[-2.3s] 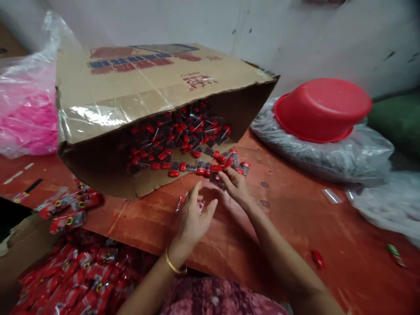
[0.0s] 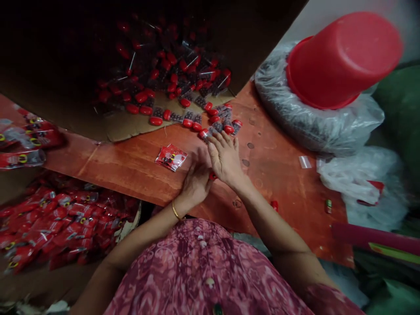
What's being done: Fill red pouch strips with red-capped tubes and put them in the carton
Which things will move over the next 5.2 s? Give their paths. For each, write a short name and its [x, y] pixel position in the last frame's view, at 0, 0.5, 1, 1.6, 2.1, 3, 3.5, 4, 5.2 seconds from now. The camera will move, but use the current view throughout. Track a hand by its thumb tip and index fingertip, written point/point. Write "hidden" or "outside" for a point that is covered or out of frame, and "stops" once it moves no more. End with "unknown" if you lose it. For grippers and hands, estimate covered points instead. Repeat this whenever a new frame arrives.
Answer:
clear red-capped tube of dark beads: [213, 177] [212, 177] [213, 175] [213, 172] [220, 167] [220, 166] [220, 166] [215, 166] [218, 182]
red printed pouch: hidden hidden hidden hidden hidden [179, 150] [188, 162] [190, 160] [197, 167]
left hand: [213, 178]/[217, 173] [213, 178]/[216, 171] [211, 178]/[217, 170] [216, 176]/[217, 169] [199, 172]/[197, 161] [179, 158]/[174, 145] [196, 162]/[189, 166] [194, 153]/[189, 159] [204, 163]/[198, 171]
right hand: [206, 147]/[202, 139] [208, 147]/[196, 151] [201, 158]/[202, 148] [225, 151]/[210, 149] [212, 169]/[215, 168] [186, 154]/[183, 159] [196, 162]/[194, 172] [214, 169]/[218, 167] [217, 183]/[216, 181]

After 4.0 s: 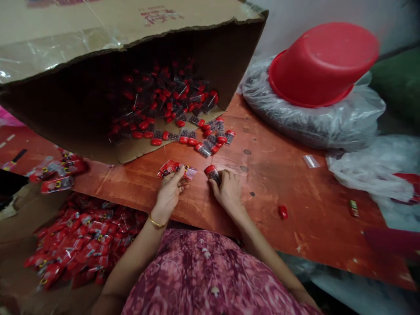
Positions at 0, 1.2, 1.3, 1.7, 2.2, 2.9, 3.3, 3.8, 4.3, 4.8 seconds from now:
clear red-capped tube of dark beads: [213, 175] [210, 189] [210, 189] [212, 188] [211, 187] [206, 184] [202, 180] hidden hidden hidden
red printed pouch: [186, 171] [191, 177] [191, 177] [192, 177] [197, 181] [194, 175] [191, 174] [175, 180] hidden hidden
clear red-capped tube of dark beads: [203, 151] [203, 151] [203, 151] [203, 151] [203, 151] [203, 151] [203, 151] [203, 151] [200, 159] [198, 171]
left hand: [187, 165]/[185, 171] [196, 172]/[194, 180] [197, 173]/[194, 181] [193, 172]/[192, 179] [199, 174]/[197, 181] [204, 180]/[200, 180] [201, 175]/[200, 180] [186, 180]/[187, 185] [82, 226]/[72, 231] [175, 174]/[175, 169]
right hand: [213, 178]/[217, 176] [210, 189]/[212, 188] [211, 188]/[212, 187] [212, 188]/[214, 187] [211, 187]/[212, 187] [209, 183]/[207, 183] [203, 181]/[203, 181] [184, 184]/[188, 190] [204, 162]/[201, 156] [199, 180]/[201, 168]

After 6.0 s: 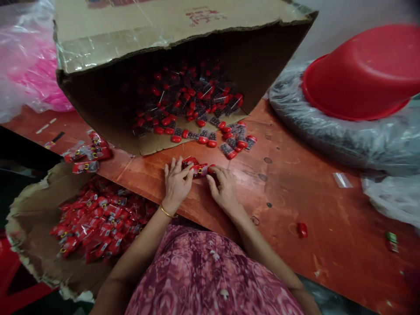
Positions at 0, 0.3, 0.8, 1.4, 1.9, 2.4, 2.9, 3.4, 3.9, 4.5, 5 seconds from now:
clear red-capped tube of dark beads: [213, 172] [212, 172] hidden hidden hidden [216, 170] [227, 176] [222, 183] [217, 177] [205, 174] hidden
red printed pouch: [199, 171] [198, 170] [195, 169] [206, 162] [210, 161] [200, 164] [199, 165] [208, 171] [203, 170] [195, 166] [146, 175]
left hand: [191, 171]/[193, 164] [192, 170]/[194, 164] [190, 168]/[192, 168] [197, 168]/[197, 163] [201, 162]/[203, 167] [202, 159]/[198, 164] [198, 159]/[196, 165] [209, 165]/[205, 170] [213, 168]/[210, 171] [204, 166]/[209, 170] [152, 172]/[160, 174]
right hand: [208, 176]/[208, 169] [206, 173]/[207, 164] [200, 166]/[200, 170] [213, 160]/[211, 172] [221, 158]/[220, 170] [217, 170]/[216, 170] [230, 177]/[229, 177] [226, 180]/[223, 181] [216, 176]/[214, 177] [209, 177]/[208, 182] [194, 160]/[198, 165]

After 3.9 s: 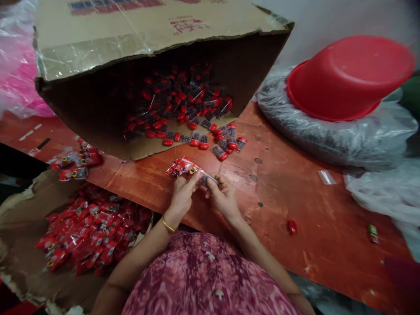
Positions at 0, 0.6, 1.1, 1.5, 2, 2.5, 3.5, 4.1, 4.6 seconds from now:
clear red-capped tube of dark beads: [207, 180] [197, 177] hidden hidden hidden hidden hidden hidden hidden
red printed pouch: [194, 173] [186, 170] [138, 180] hidden hidden hidden hidden hidden hidden
clear red-capped tube of dark beads: [219, 153] [219, 153] [219, 153] [217, 164] [218, 175] [227, 173] [233, 178] [226, 195] [222, 196]
red printed pouch: hidden hidden [184, 166] [184, 166] [188, 165] [195, 161] [197, 168] [201, 175] [205, 183]
left hand: [204, 172]/[201, 174] [195, 170]/[201, 173] [144, 177]/[152, 179] [118, 189]/[126, 191] [189, 169]/[192, 164] [191, 166]/[186, 156] [195, 166]/[193, 169] [204, 169]/[199, 173] [207, 176]/[203, 180]
right hand: [208, 179]/[206, 180] [200, 180]/[200, 185] [185, 163]/[190, 169] [223, 168]/[213, 164] [220, 178]/[215, 176] [199, 163]/[199, 169] [231, 183]/[231, 176] [223, 200]/[220, 195] [216, 201]/[214, 198]

